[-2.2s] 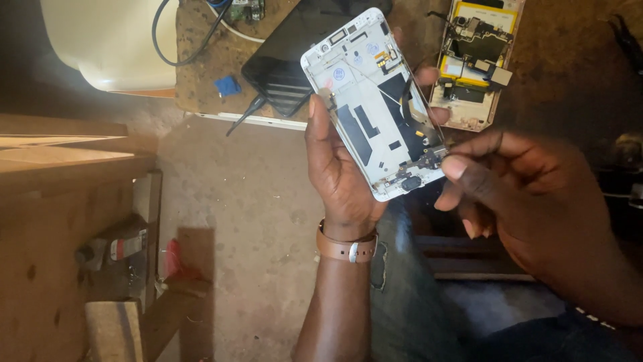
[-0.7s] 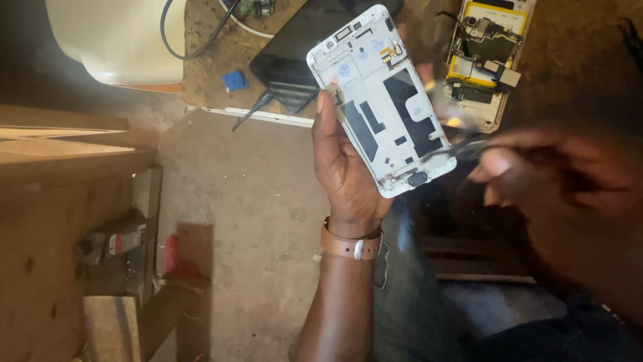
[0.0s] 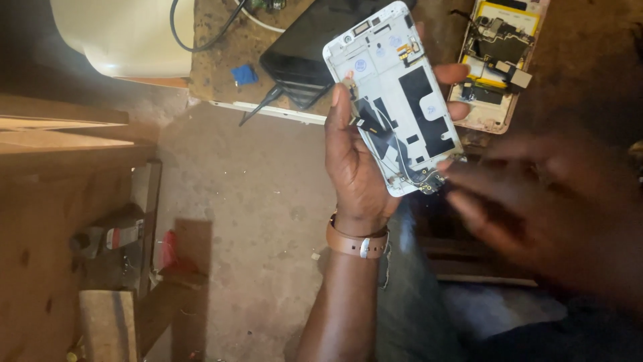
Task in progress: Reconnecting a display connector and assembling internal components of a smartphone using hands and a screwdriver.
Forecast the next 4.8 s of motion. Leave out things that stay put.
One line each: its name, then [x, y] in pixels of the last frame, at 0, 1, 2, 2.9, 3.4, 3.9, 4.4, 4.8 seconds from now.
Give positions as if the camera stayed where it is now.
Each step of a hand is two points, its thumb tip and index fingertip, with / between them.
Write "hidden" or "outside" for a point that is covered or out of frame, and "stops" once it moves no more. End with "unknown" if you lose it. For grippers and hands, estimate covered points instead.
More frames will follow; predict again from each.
left hand: [338, 89]/[416, 48] [342, 90]/[420, 42] [342, 91]/[424, 40] [325, 96]/[426, 51] [325, 94]/[423, 44] [326, 93]/[431, 55] [326, 95]/[432, 52] [324, 97]/[438, 62]
right hand: [456, 203]/[442, 162] [433, 198]/[431, 170] [433, 200]/[433, 166] [426, 196]/[429, 188] [430, 193]/[426, 194] [435, 205]/[434, 192] [428, 196]/[439, 192] [428, 185]/[437, 182]

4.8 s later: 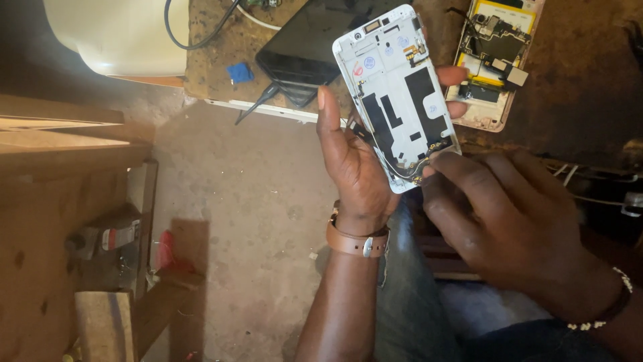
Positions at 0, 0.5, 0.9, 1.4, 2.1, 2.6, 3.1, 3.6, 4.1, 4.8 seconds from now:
white smartphone display frame: [398, 99] [395, 98] [396, 95] [395, 96] [395, 98] [395, 96] [401, 93] [384, 99] [395, 101] [400, 97]
charging board with ribbon cable and antenna wire: [424, 167] [416, 169] [413, 178] [413, 177] [414, 179] [416, 180] [422, 183] [411, 176] [419, 179] [422, 178]
small black and silver loudspeaker module: [510, 72] [510, 72] [510, 72] [510, 72] [510, 72] [510, 72] [510, 72] [510, 72] [510, 72] [568, 47]
left hand: [319, 95]/[434, 60] [319, 93]/[436, 65] [317, 90]/[418, 50] [316, 91]/[422, 56] [318, 93]/[428, 57] [314, 99]/[411, 53] [315, 108]/[401, 65] [305, 100]/[389, 32] [315, 101]/[405, 36] [322, 96]/[415, 32]
right hand: [424, 183]/[433, 179] [418, 191]/[424, 181] [412, 197]/[425, 176] [402, 201]/[419, 169] [405, 198]/[426, 175] [475, 161]/[490, 106] [411, 203]/[407, 161] [498, 136]/[474, 129] [511, 100]/[539, 61] [555, 73]/[597, 41]

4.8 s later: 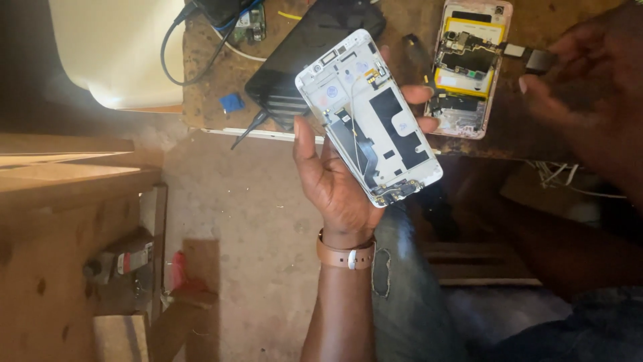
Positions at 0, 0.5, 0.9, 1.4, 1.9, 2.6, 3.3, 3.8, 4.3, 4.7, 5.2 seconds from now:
small black and silver loudspeaker module: [529, 57] [469, 125] [439, 162] [433, 170] [424, 173] [416, 173] stops
left hand: [297, 123]/[377, 59] [308, 116]/[385, 72] [306, 116]/[386, 57] [306, 117]/[389, 59] [306, 117]/[387, 57] [306, 116]/[383, 58] [305, 116]/[387, 60] [303, 115]/[385, 60] [304, 117]/[384, 61] [304, 116]/[380, 66] [308, 114]/[385, 60]
right hand: [523, 80]/[556, 50] [482, 136]/[485, 99] [455, 180]/[461, 145] [451, 187]/[453, 150] [447, 189]/[444, 158] [427, 208]/[431, 183] [416, 199]/[427, 189] [424, 200]/[415, 164] [423, 199]/[419, 163] [396, 216]/[401, 170] [387, 206]/[393, 180]

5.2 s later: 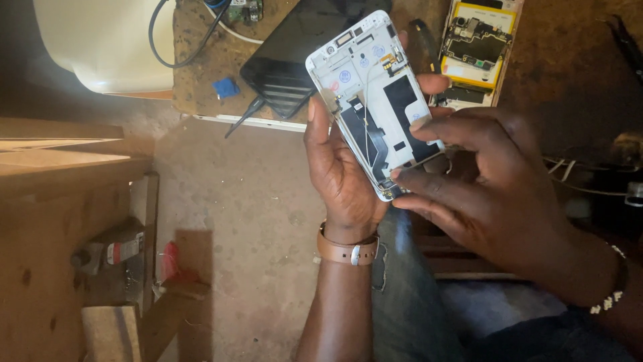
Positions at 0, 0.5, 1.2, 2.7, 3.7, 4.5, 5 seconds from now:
white smartphone display frame: [378, 106] [376, 106] [439, 31] [448, 36] [436, 37] [382, 97] [355, 93]
charging board with ribbon cable and antenna wire: [402, 186] [403, 185] [452, 131] [462, 128] [456, 129] [408, 176] [387, 174]
small black and silver loudspeaker module: [424, 168] [423, 168] [471, 114] [484, 109] [477, 112] [427, 158] [403, 152]
left hand: [312, 103]/[397, 46] [309, 105]/[393, 45] [442, 135]/[430, 69] [455, 133]/[444, 81] [450, 132]/[438, 79] [327, 105]/[414, 31] [292, 115]/[376, 29]
right hand: [392, 203]/[401, 176] [421, 196]/[435, 129] [487, 113]/[460, 135] [484, 111]/[473, 114] [482, 112]/[463, 127] [431, 157]/[414, 174] [520, 98]/[512, 86]

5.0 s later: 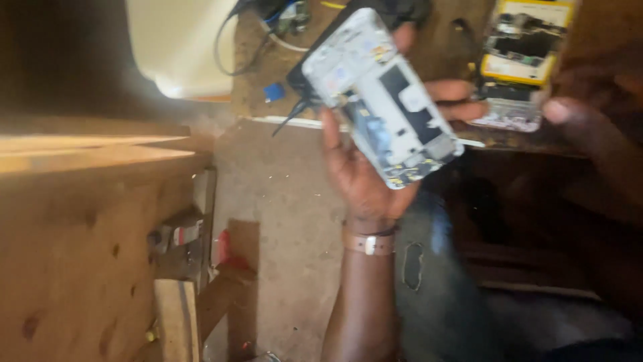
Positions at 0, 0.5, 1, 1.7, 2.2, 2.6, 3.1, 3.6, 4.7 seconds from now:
white smartphone display frame: [382, 98] [369, 102] [375, 105] [373, 106] [375, 107] [373, 106] [387, 97] [416, 102] [423, 104]
charging board with ribbon cable and antenna wire: [411, 173] [403, 169] [412, 171] [411, 172] [412, 173] [411, 173] [422, 174] [440, 180] [443, 184]
small black and silver loudspeaker module: [428, 153] [419, 146] [426, 149] [427, 150] [428, 152] [427, 151] [441, 154] [458, 165] [458, 170]
black flex ribbon cable: [469, 50] [469, 50] [469, 50] [490, 38] [565, 30] [566, 83] [536, 122] [483, 119] [451, 119]
left hand: [324, 118]/[404, 37] [311, 118]/[376, 39] [317, 119]/[384, 42] [317, 121]/[385, 43] [321, 121]/[388, 45] [321, 121]/[387, 44] [342, 114]/[420, 37] [367, 111]/[458, 49] [379, 105]/[427, 60]

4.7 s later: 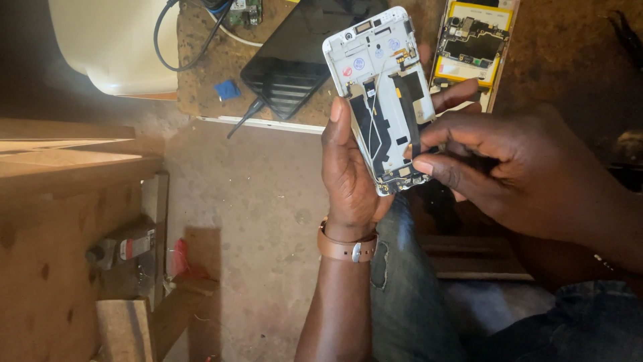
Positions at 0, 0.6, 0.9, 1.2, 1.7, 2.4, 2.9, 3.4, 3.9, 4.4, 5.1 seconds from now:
black flex ribbon cable: [409, 117] [426, 112] [449, 100] [443, 98] [414, 94] [405, 121] [388, 122] [384, 119] [387, 117] [396, 113] [388, 120]
left hand: [337, 102]/[384, 57] [336, 99]/[385, 52] [335, 102]/[372, 62] [336, 100]/[383, 55] [335, 101]/[399, 41] [331, 104]/[412, 47] stops
right hand: [422, 167]/[419, 155] [428, 169]/[433, 161] [436, 163]/[458, 165] [438, 155]/[459, 155] [436, 149]/[451, 135] [427, 187]/[419, 157] [407, 194]/[402, 163] [419, 196]/[407, 162] [416, 186]/[411, 159] [420, 180]/[417, 153] [417, 191]/[411, 166]

